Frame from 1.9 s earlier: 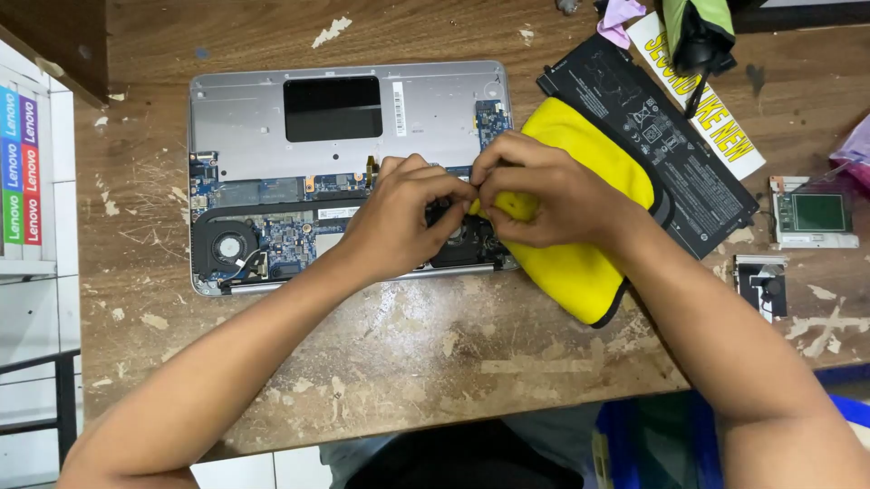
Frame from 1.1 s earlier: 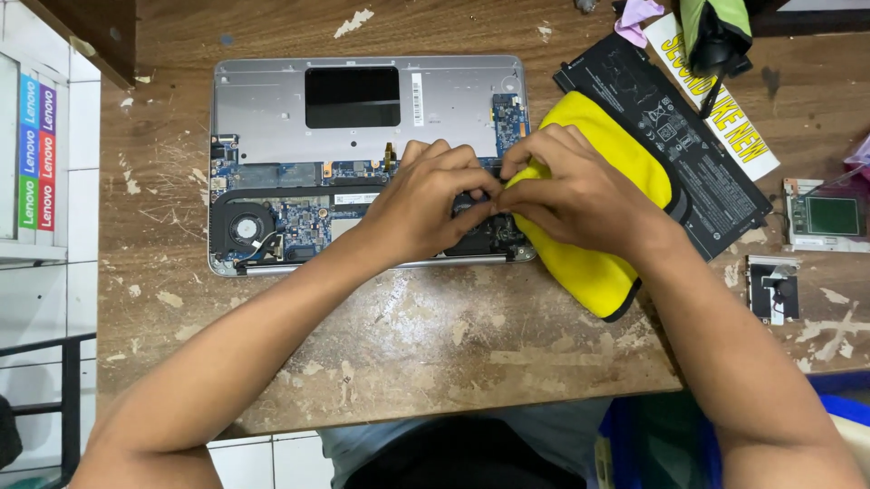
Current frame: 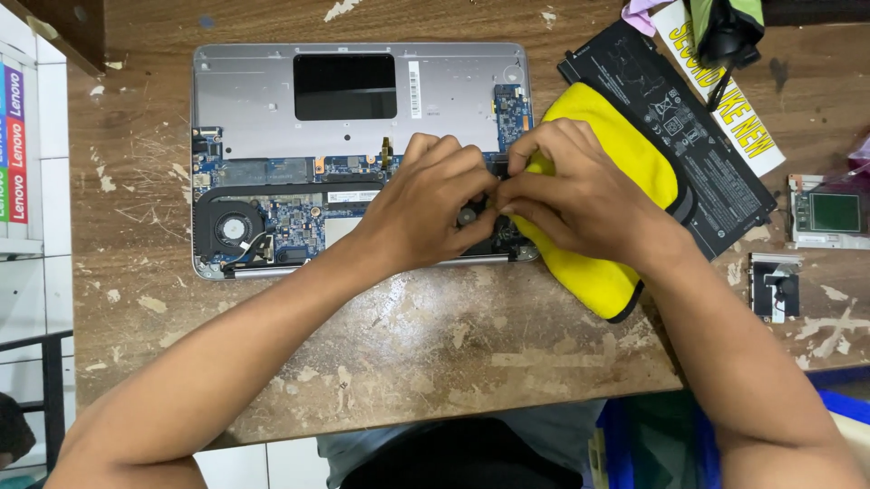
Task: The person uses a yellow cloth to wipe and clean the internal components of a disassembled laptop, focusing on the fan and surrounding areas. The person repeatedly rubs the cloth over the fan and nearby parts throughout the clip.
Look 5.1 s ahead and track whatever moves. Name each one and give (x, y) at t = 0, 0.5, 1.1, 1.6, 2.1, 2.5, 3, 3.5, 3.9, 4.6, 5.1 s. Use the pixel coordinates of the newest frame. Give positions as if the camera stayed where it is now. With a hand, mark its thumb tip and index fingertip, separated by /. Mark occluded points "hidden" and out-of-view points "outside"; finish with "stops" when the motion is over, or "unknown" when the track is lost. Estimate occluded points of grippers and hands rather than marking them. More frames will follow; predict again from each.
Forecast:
left hand: (499, 209)/(484, 206) (491, 215)/(476, 208) (493, 216)/(479, 207) (492, 216)/(479, 209) (490, 211)/(487, 204) (494, 211)/(489, 201) (489, 206)/(489, 201) (488, 204)/(490, 200) (483, 196)/(489, 194) (489, 207)/(494, 201) (493, 211)/(465, 215)

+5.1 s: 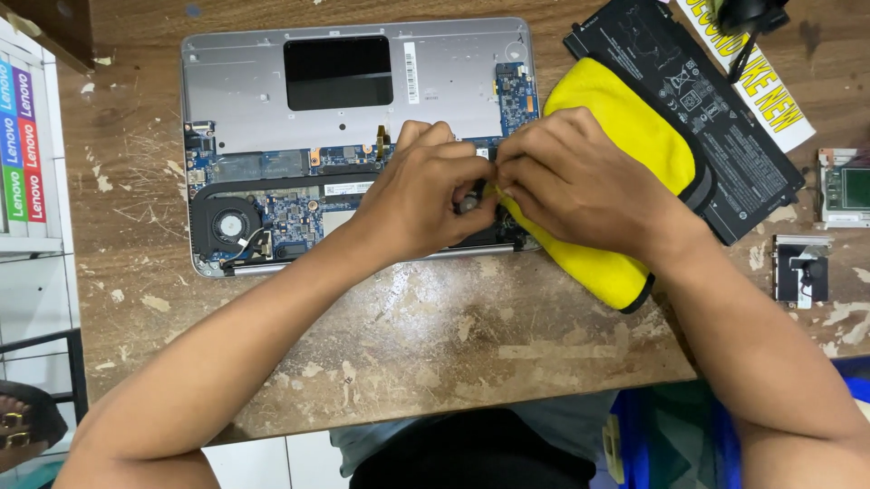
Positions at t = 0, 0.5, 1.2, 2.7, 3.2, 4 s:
left hand: (496, 199)/(466, 204) (500, 197)/(487, 194) (497, 197)/(491, 196) (493, 189)/(473, 192) (486, 185)/(505, 159) (494, 179)/(492, 185)
right hand: (504, 186)/(513, 178) (504, 187)/(512, 178) (511, 179)/(518, 170) (562, 165)/(558, 138) (527, 180)/(540, 172) (505, 188)/(518, 192)

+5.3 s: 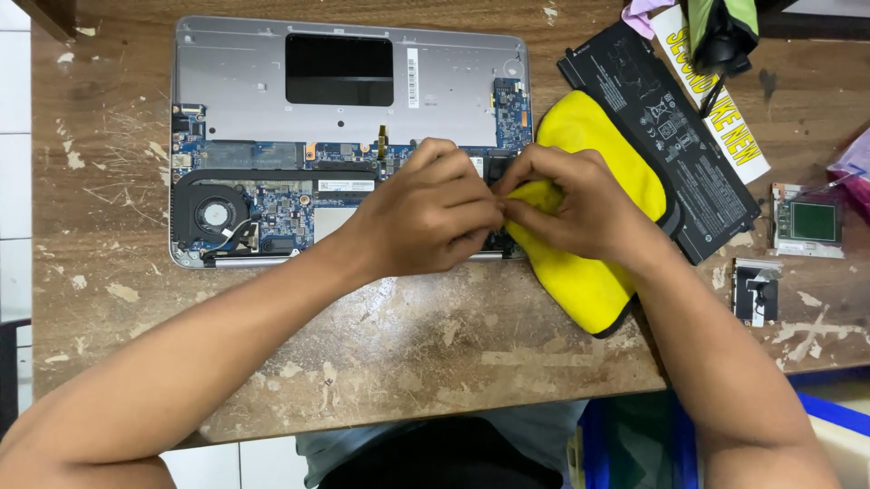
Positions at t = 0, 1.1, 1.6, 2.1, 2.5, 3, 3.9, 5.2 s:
left hand: (495, 216)/(496, 225) (507, 224)/(488, 237) (504, 219)/(488, 233) (482, 188)/(496, 182) (476, 178)/(482, 174) (473, 175)/(471, 173) (473, 178)/(468, 176) (490, 194)/(478, 194)
right hand: (498, 208)/(500, 197) (501, 210)/(504, 198) (499, 203)/(500, 194) (513, 167)/(515, 161) (503, 186)/(510, 178) (497, 188)/(505, 186) (496, 206)/(509, 206) (494, 207)/(505, 201)

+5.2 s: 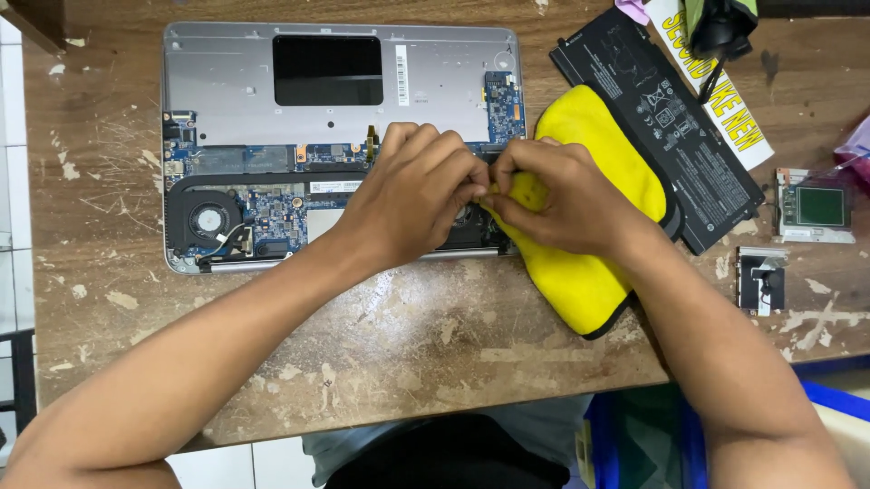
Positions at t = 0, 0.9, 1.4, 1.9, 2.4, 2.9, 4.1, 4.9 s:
yellow microfiber cloth: (583, 211) (581, 213) (581, 215) (581, 216) (580, 215) (584, 215) (606, 214) (606, 214)
left hand: (484, 187)/(473, 188) (480, 184)/(469, 187) (482, 184)/(472, 183) (474, 174)/(468, 173) (451, 169)/(475, 169) (444, 174)/(474, 168) (475, 195)/(471, 187) (475, 186)/(469, 191)
right hand: (490, 201)/(500, 194) (492, 203)/(511, 187) (490, 201)/(514, 187) (496, 200)/(516, 199) (493, 178)/(506, 204) (487, 203)/(505, 217) (498, 192)/(499, 178) (513, 194)/(502, 193)

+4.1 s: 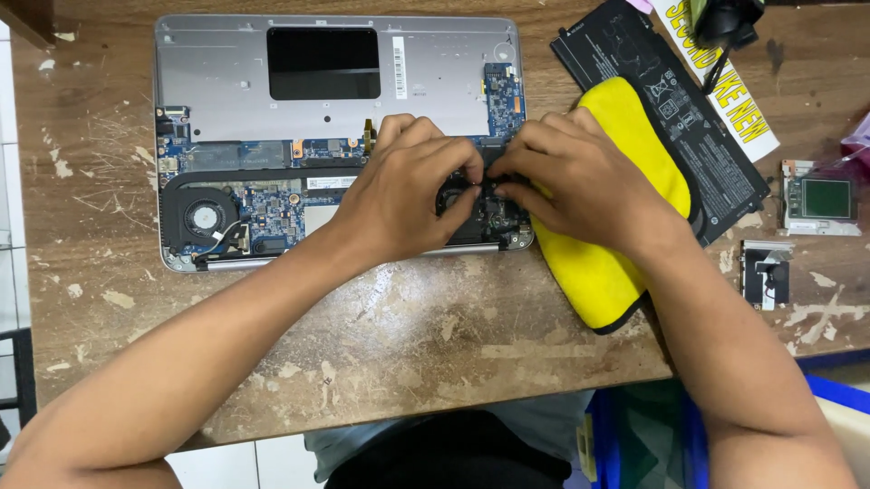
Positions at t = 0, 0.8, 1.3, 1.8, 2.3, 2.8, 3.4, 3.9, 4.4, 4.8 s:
left hand: (475, 191)/(471, 183) (475, 182)/(469, 187) (479, 185)/(481, 184) (468, 188)/(486, 184) (477, 184)/(477, 180) (476, 183)/(467, 171) (504, 214)/(485, 188) (505, 235)/(488, 182) (481, 203)/(476, 195) (468, 206)/(462, 206)
right hand: (498, 188)/(499, 174) (514, 189)/(502, 189) (514, 187)/(501, 189) (522, 191)/(500, 190) (505, 194)/(505, 196) (488, 205)/(482, 201) (487, 199)/(494, 180) (476, 205)/(486, 187) (491, 190)/(493, 191) (489, 193)/(503, 193)

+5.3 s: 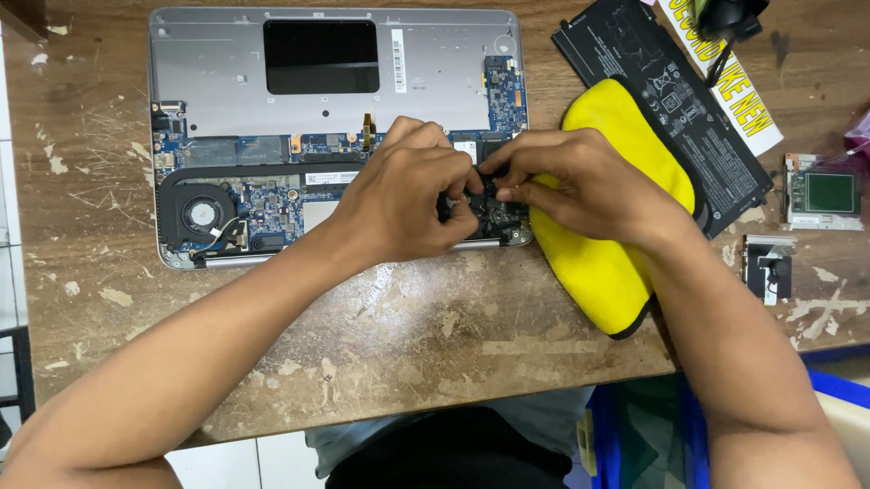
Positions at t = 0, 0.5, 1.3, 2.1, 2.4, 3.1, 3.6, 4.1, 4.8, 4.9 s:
left hand: (467, 204)/(462, 201) (465, 202)/(464, 199) (498, 212)/(489, 203) (493, 196)/(480, 188) (485, 184)/(475, 182) (490, 193)/(478, 183) (494, 197)/(486, 190) (490, 183)/(486, 174) (493, 230)/(483, 195) (488, 241)/(477, 203)
right hand: (497, 196)/(514, 195) (518, 202)/(513, 207) (502, 201)/(503, 191) (500, 203)/(494, 201) (508, 208)/(501, 212) (515, 212)/(505, 219) (514, 225)/(498, 215) (518, 233)/(502, 183) (491, 208)/(488, 165) (492, 209)/(480, 158)

